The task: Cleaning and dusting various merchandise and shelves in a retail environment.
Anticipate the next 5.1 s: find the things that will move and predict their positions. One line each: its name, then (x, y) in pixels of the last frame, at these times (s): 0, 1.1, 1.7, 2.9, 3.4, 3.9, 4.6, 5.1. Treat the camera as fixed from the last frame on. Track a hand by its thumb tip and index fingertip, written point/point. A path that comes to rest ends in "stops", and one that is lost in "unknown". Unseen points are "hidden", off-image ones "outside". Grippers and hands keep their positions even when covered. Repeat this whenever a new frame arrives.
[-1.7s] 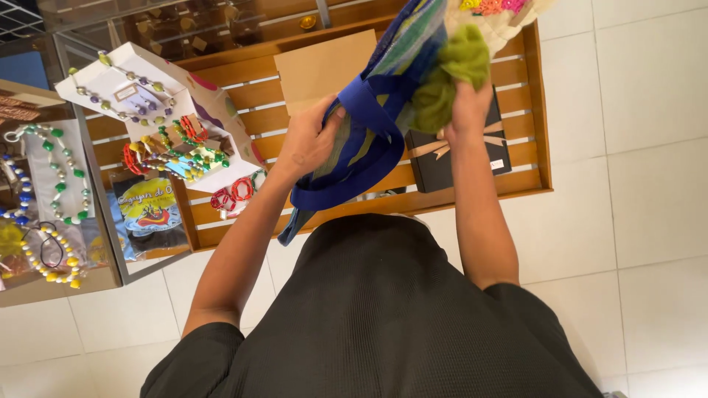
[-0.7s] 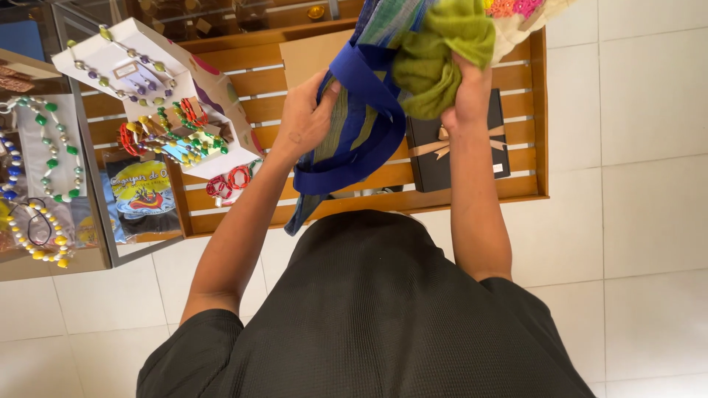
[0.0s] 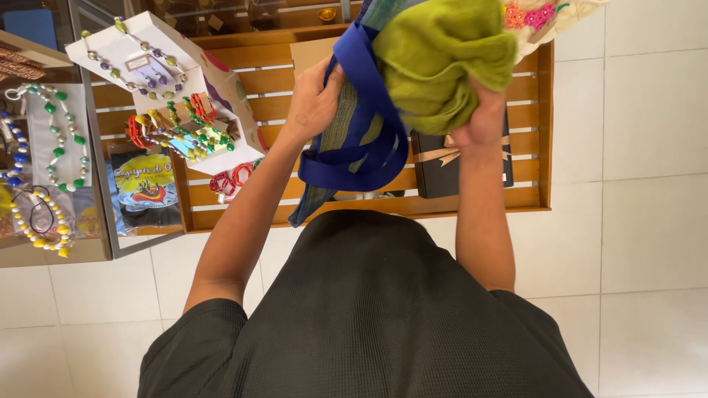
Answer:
blue and green striped tote bag: (354, 102) (361, 94) (372, 91) (352, 76) (344, 67) (355, 68) (356, 70) (339, 94)
green cleaning cloth: (442, 64) (435, 95) (434, 106) (366, 179) (397, 186) (413, 196) (432, 192) (427, 187)
left hand: (343, 61)/(345, 61) (338, 53)/(340, 53) (344, 51)/(346, 50) (299, 21)/(308, 30) (316, 13)/(316, 6) (357, 31)/(359, 29) (345, 27)/(343, 28) (317, 53)/(316, 54)
right hand: (471, 67)/(476, 36) (453, 96)/(456, 74) (433, 105)/(439, 92) (370, 170)/(363, 156) (400, 176)/(398, 162) (421, 187)/(420, 174) (442, 181)/(442, 170) (438, 177)/(437, 165)

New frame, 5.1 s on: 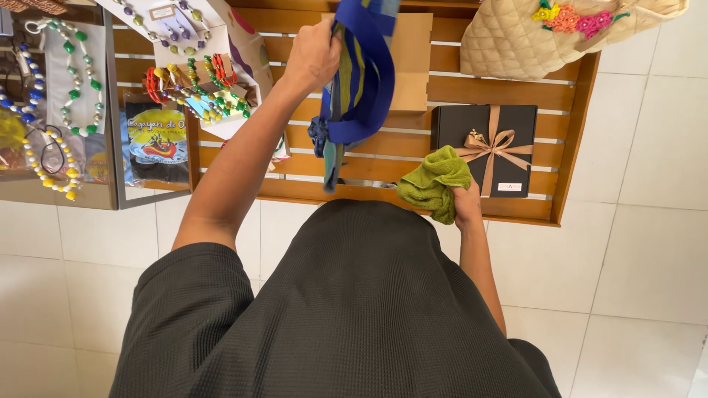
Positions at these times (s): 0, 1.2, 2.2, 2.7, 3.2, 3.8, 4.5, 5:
blue and green striped tote bag: (356, 77) (373, 23) (380, 28) (377, 11) (377, 11) (377, 11) (377, 23) (372, 16)
green cleaning cloth: (435, 184) (428, 51) (396, 171) (407, 144) (398, 136) (380, 133) (379, 122) (382, 160)
plain brown cardboard box: (400, 66) (400, 66) (400, 66) (400, 66) (366, 60) (382, 93) stops
left hand: (337, 30)/(336, 31) (346, 13)/(352, 15) outside/(346, 12) (343, 110)/(330, 108) (351, 118)/(326, 113) outside (375, 21)/(377, 14) (370, 1)/outside
right hand: (447, 174)/(448, 162) (437, 41)/(439, 25) (404, 163)/(405, 148) (422, 128)/(426, 123) (414, 125)/(408, 123) (396, 120)/(388, 119) (390, 110)/(382, 111) (392, 149)/(392, 145)

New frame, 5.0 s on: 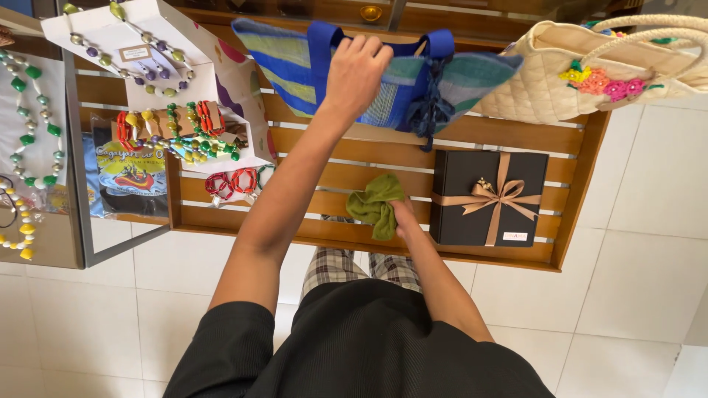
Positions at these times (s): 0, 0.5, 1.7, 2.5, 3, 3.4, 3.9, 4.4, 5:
blue and green striped tote bag: (382, 83) (378, 56) (371, 162) stops
green cleaning cloth: (375, 205) (386, 216) (355, 214) (366, 253) (346, 252) (362, 235) (336, 237) (356, 243) (293, 237)
left hand: (378, 61)/(384, 55) (371, 33)/(381, 22) (345, 204)/(341, 188) (354, 250)/(343, 224) (342, 260)/(332, 251) (341, 269)/(338, 252) (237, 241)/(220, 245) (235, 234)/(220, 239) (226, 229)/(214, 235)
right hand: (386, 194)/(386, 187) (397, 206)/(399, 198) (355, 227)/(350, 211) (392, 232)/(363, 225) (378, 256)/(353, 250) (377, 246)/(379, 219) (355, 249)/(351, 224) (362, 254)/(346, 246) (302, 245)/(285, 235)

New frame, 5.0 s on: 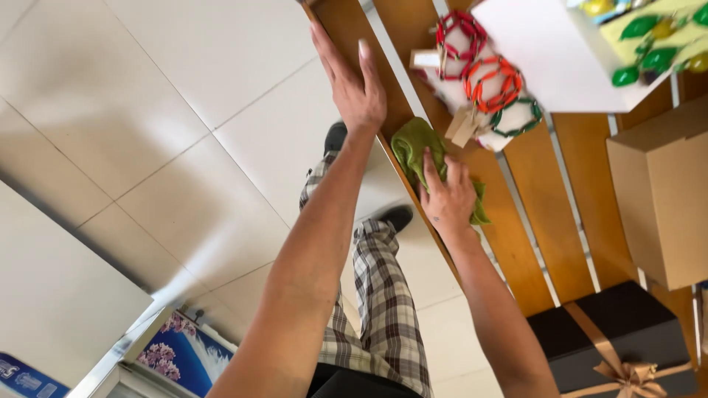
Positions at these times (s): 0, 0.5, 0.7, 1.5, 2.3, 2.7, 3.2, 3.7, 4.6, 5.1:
green cleaning cloth: (429, 164) (385, 117) (345, 39) (350, 11) outside outside outside outside (541, 126) (569, 11)
left hand: (362, 44)/(316, 21) (300, 0)/outside outside outside outside outside outside outside outside outside
right hand: (425, 181)/(426, 151) (379, 149)/(370, 120) (337, 81)/(329, 38) (325, 33)/outside outside outside outside outside (654, 165)/(616, 48) (574, 13)/(542, 13)

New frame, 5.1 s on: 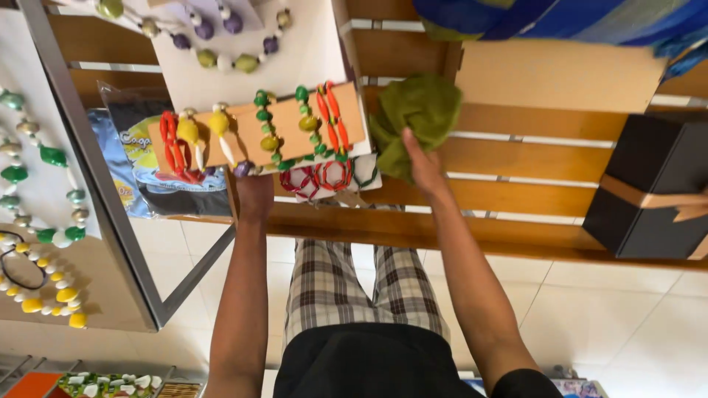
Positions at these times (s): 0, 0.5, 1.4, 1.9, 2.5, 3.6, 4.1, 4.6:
green cleaning cloth: (414, 122) (397, 70) outside outside (437, 3) outside outside outside
left hand: (246, 159)/(253, 144) (279, 175)/(262, 157) (295, 189)/(281, 172) (297, 192)/(286, 175) (302, 187)/(294, 171) (281, 109)/(273, 87) (248, 138)/(229, 110) outside
right hand: (409, 134)/(406, 127) (384, 83)/(382, 83) (402, 16)/(393, 10) (427, 5)/outside (425, 45)/(414, 37) outside outside outside

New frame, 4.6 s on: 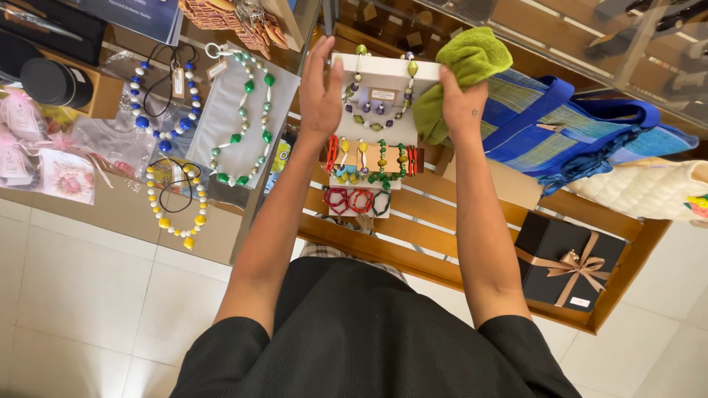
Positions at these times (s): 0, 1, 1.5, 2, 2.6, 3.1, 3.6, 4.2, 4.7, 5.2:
green cleaning cloth: (462, 75) (393, 73) (357, 65) (350, 73) (526, 168) (524, 114) (469, 3) (413, 50) (370, 46) (367, 30)
left hand: (336, 62)/(330, 37) (334, 57)/(334, 41) (313, 59)/(342, 52) (312, 62)/(342, 50) (329, 80)/(351, 59) (340, 51)/(345, 28) (341, 31)/(343, 24) (334, 24)/(338, 22) (334, 26)/(339, 27) (331, 20)/outside
right hand: (443, 69)/(455, 62) (389, 100)/(390, 79) (360, 86)/(363, 71) (360, 98)/(358, 79) (602, 177)/(553, 104) (552, 107)/(546, 77) (454, 15)/outside (410, 60)/(409, 61) (368, 58)/(367, 65) (366, 34)/(361, 56)

